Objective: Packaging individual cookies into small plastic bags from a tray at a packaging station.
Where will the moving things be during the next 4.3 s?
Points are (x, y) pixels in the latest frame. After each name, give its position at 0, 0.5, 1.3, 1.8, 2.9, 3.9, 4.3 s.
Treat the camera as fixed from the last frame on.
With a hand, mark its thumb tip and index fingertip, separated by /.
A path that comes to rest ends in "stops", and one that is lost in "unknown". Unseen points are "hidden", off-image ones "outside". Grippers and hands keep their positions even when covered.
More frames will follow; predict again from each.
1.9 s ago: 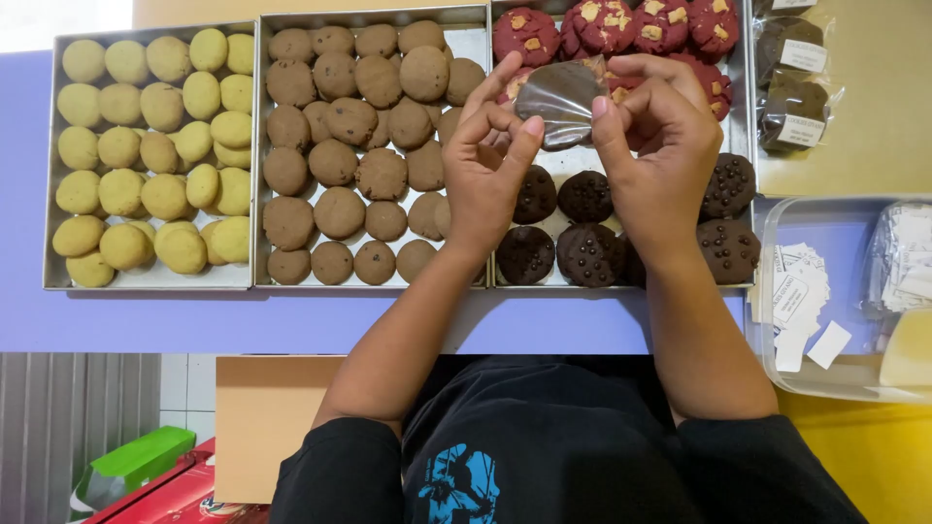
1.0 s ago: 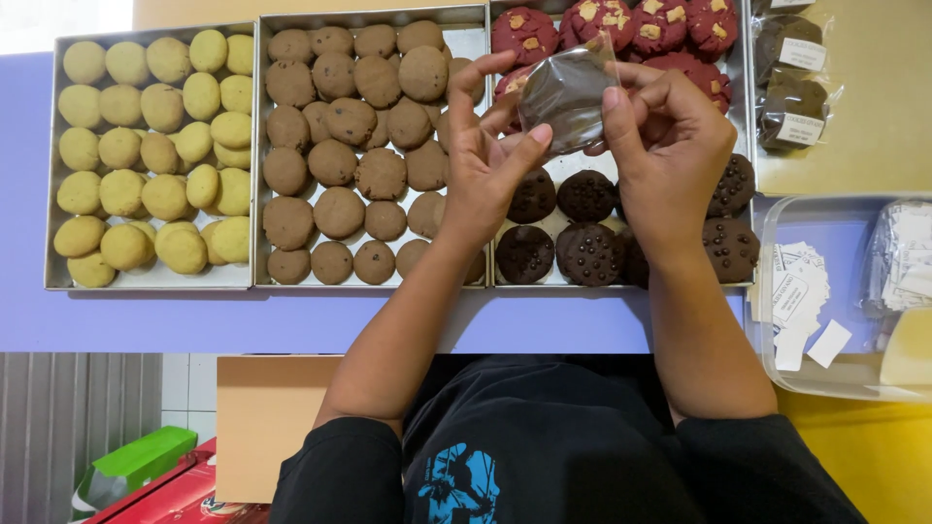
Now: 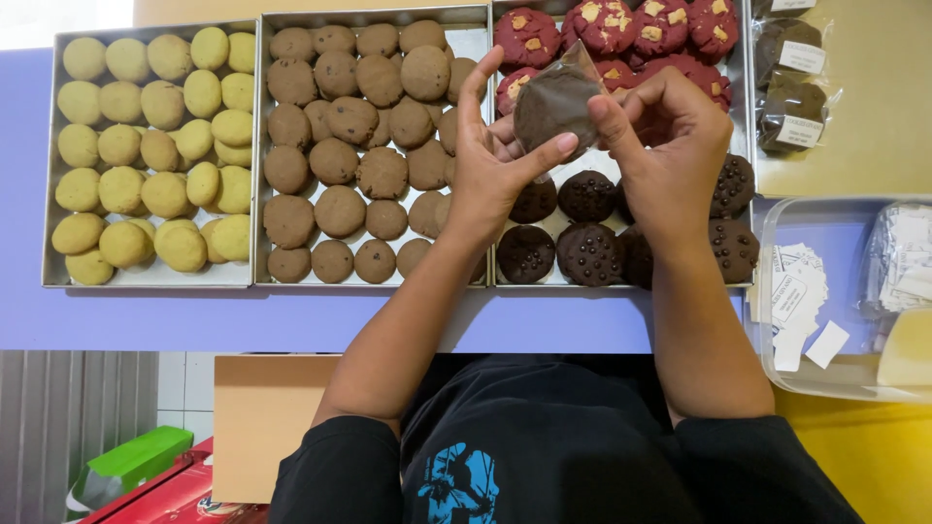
bagged chocolate cookie with label: (558, 109) (564, 133) (585, 119) (568, 129) (547, 114) (576, 122) (576, 115)
left hand: (571, 144)/(500, 53) (548, 139)/(526, 104) (515, 164)/(496, 65) (553, 124)/(550, 90) (530, 104)/(519, 100) (540, 121)/(542, 158) (548, 120)/(538, 80)
right hand: (592, 94)/(618, 128) (623, 85)/(617, 104) (614, 88)/(653, 57) (593, 103)/(625, 64) (551, 157)/(596, 79) (592, 119)/(566, 110) (584, 121)/(564, 109)

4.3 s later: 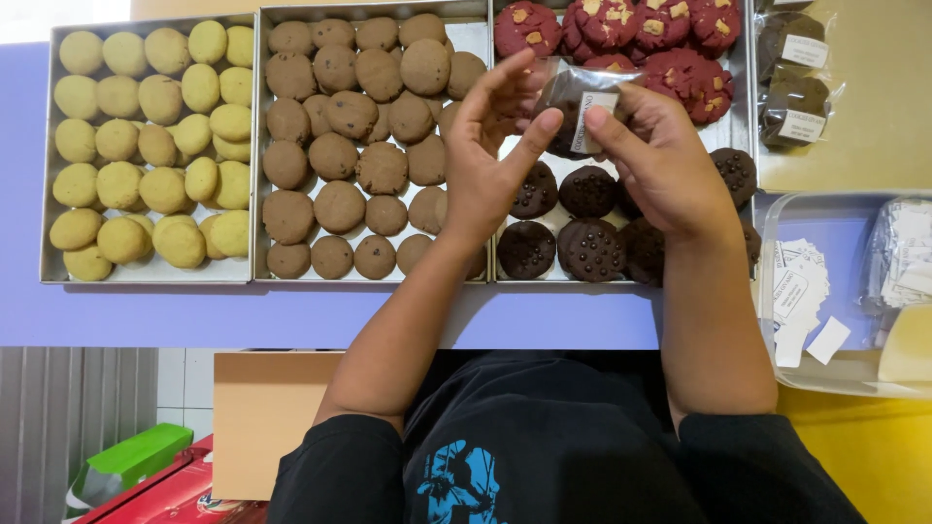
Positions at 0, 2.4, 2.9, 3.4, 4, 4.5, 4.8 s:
bagged chocolate cookie with label: (578, 109) (847, 14) hidden hidden hidden (861, 24) (861, 24)
small clear plastic bag: hidden hidden hidden hidden (909, 334) (838, 211) (559, 117)
left hand: (550, 114)/(540, 74) (564, 132)/(558, 108) (567, 130)/(564, 110) (559, 128)/(556, 110) (555, 132)/(553, 113) (558, 140)/(594, 106) (561, 167)/(599, 119)
right hand: (586, 115)/(566, 103) outside unknown

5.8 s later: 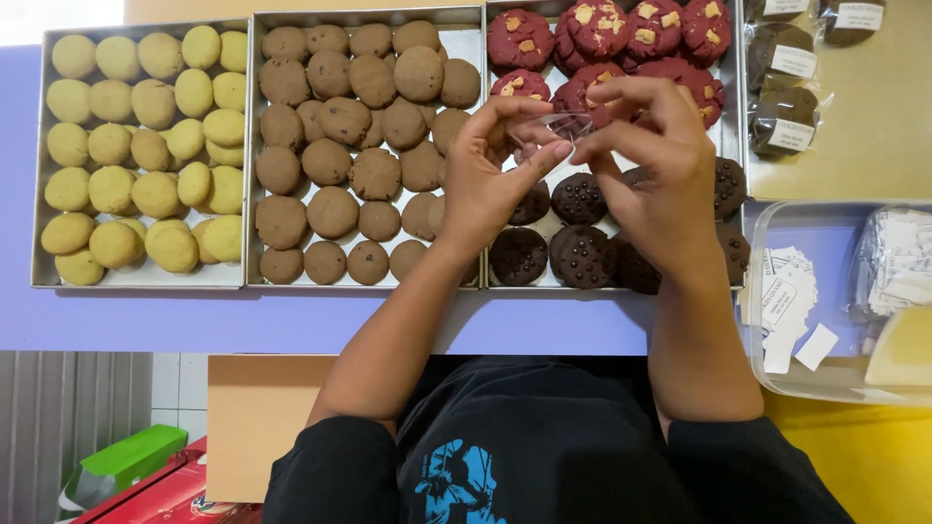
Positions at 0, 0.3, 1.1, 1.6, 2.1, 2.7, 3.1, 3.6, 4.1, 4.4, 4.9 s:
small clear plastic bag: (561, 128) (559, 118) (571, 127) (505, 77) (509, 80) (508, 75) (551, 99) (549, 115) (562, 109) (573, 115) (558, 118)
dark chocolate chip cookie: (518, 255) (518, 255) (518, 255) (518, 255) (517, 257) (569, 198) (617, 111) (613, 133) (609, 134) (597, 135) (579, 135)
left hand: (570, 148)/(547, 115) (568, 146)/(545, 112) (553, 137)/(553, 117) (498, 108)/(488, 88) (498, 110)/(490, 90) (501, 109)/(489, 88) (518, 122)/(525, 105) (505, 129)/(552, 116) (533, 132)/(567, 118) stops
right hand: (585, 137)/(575, 143) (578, 148)/(566, 129) (589, 120)/(604, 119) (536, 247)/(530, 222) (520, 277)/(522, 238) (553, 207)/(558, 164) (641, 104)/(667, 72) (631, 114)/(640, 86) (635, 114)/(650, 79) (630, 114)/(647, 80) (611, 116)/(622, 96)

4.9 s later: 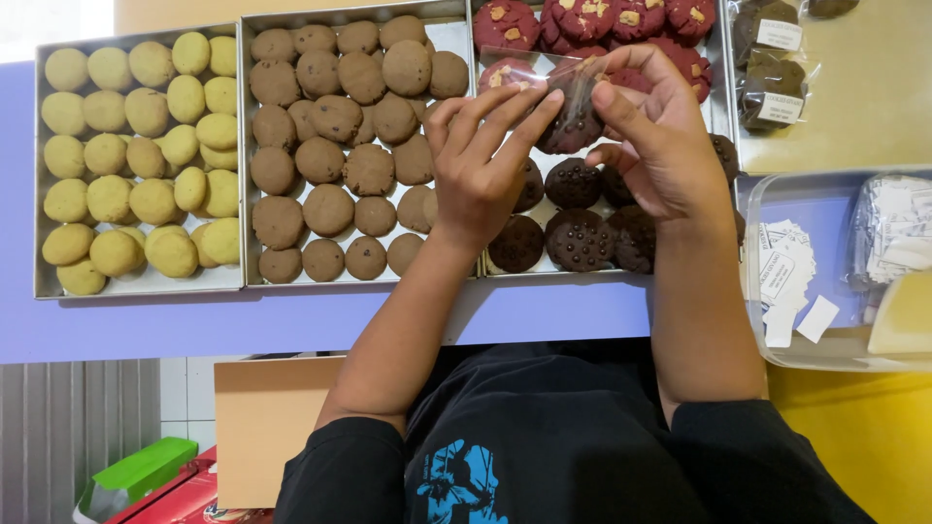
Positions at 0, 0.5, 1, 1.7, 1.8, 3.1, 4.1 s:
small clear plastic bag: (545, 95) (542, 83) (547, 96) (538, 114) (539, 114) (544, 132) (528, 102)
dark chocolate chip cookie: (568, 114) (564, 108) (554, 94) (539, 100) (540, 101) (539, 133) (528, 125)
left hand: (522, 115)/(557, 96) (531, 113)/(565, 74) (526, 113)/(542, 73) (535, 111)/(546, 85) (535, 111)/(545, 82) (552, 127)/(552, 81) (529, 110)/(501, 45)
right hand: (597, 89)/(607, 71) (588, 96)/(619, 56) (588, 104)/(615, 61) (570, 96)/(570, 70) (570, 93)/(572, 70) (569, 97)/(563, 94) (544, 140)/(571, 72)

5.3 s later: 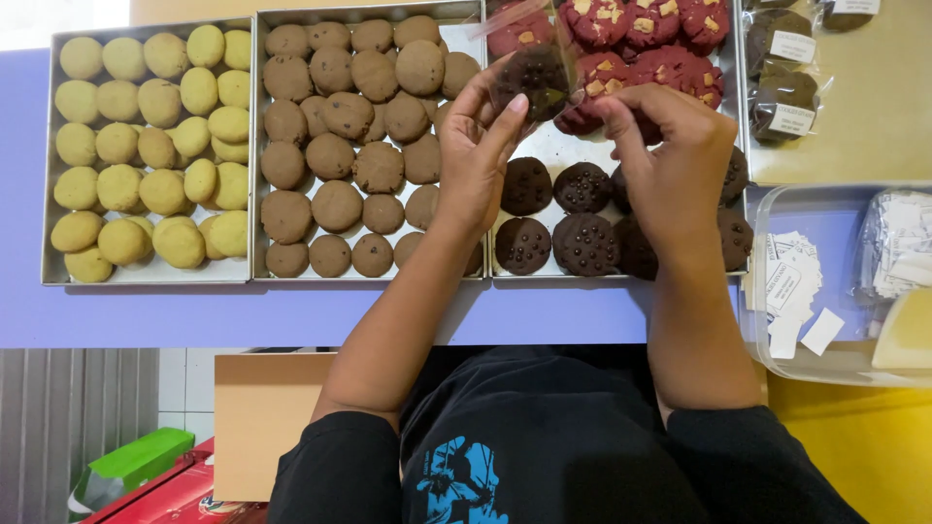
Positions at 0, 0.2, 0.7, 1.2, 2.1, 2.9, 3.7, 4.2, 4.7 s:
small clear plastic bag: (530, 67) (530, 66) (530, 66) (536, 71) (534, 76) (555, 79) (561, 100) (574, 106) (576, 106)
dark chocolate chip cookie: (532, 83) (530, 84) (530, 83) (536, 87) (535, 90) (544, 97) (540, 113) (558, 117) (561, 116)
white printed paper label: (781, 287) (781, 287) (781, 287) (781, 287) (791, 283) (679, 50) (583, 95) (575, 101) (569, 102)
left hand: (524, 102)/(515, 60) (525, 103)/(516, 65) (523, 102)/(514, 61) (527, 105)/(518, 64) (529, 104)/(524, 66) (530, 106)/(522, 84) (528, 94)/(538, 76) (532, 119)/(550, 89) (544, 128)/(558, 81)
right hand: (592, 97)/(597, 105) (762, 119)/(832, 132) unknown

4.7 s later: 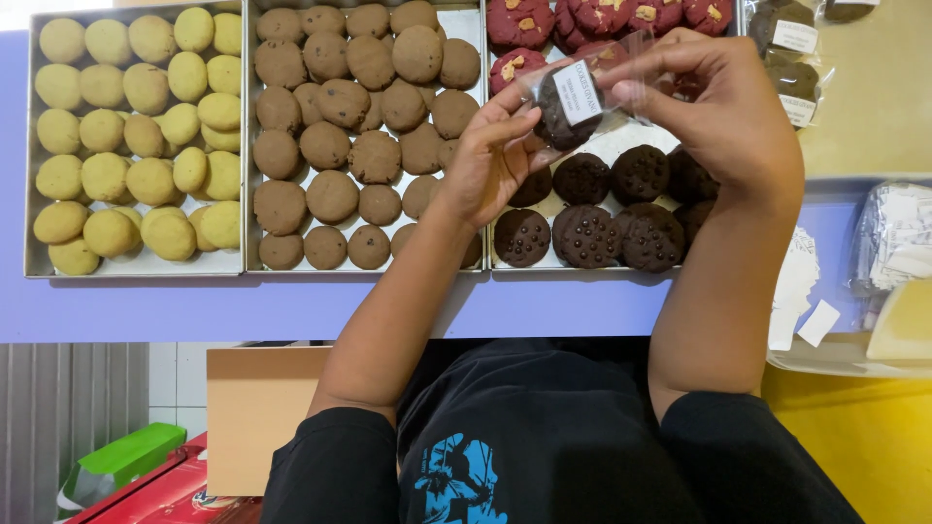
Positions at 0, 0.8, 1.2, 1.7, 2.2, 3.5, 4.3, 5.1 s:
small clear plastic bag: (580, 96) (585, 105) (572, 70) (551, 69) (561, 100) (556, 86) (569, 75) (566, 95)
dark chocolate chip cookie: (565, 106) (571, 112) (552, 86) (546, 85) (560, 110) (555, 102) (569, 92) (566, 96)
white printed paper label: (577, 92) (556, 107) (535, 89) (528, 101) (554, 136) (547, 123) (563, 115) (561, 116)
left hand: (547, 119)/(561, 71) (551, 119)/(572, 71) (545, 105)/(536, 59) (541, 105)/(526, 69) (536, 92)/(534, 96) (509, 81)/(506, 76) (530, 92)/(525, 61) (520, 98)/(524, 105)
right hand: (608, 93)/(602, 75) (619, 94)/(576, 98) (694, 8)/(658, 17) (583, 75)/(596, 70) (593, 86)/(605, 82) (583, 76)/(597, 55) (595, 55)/(611, 34) (590, 53)/(594, 67)

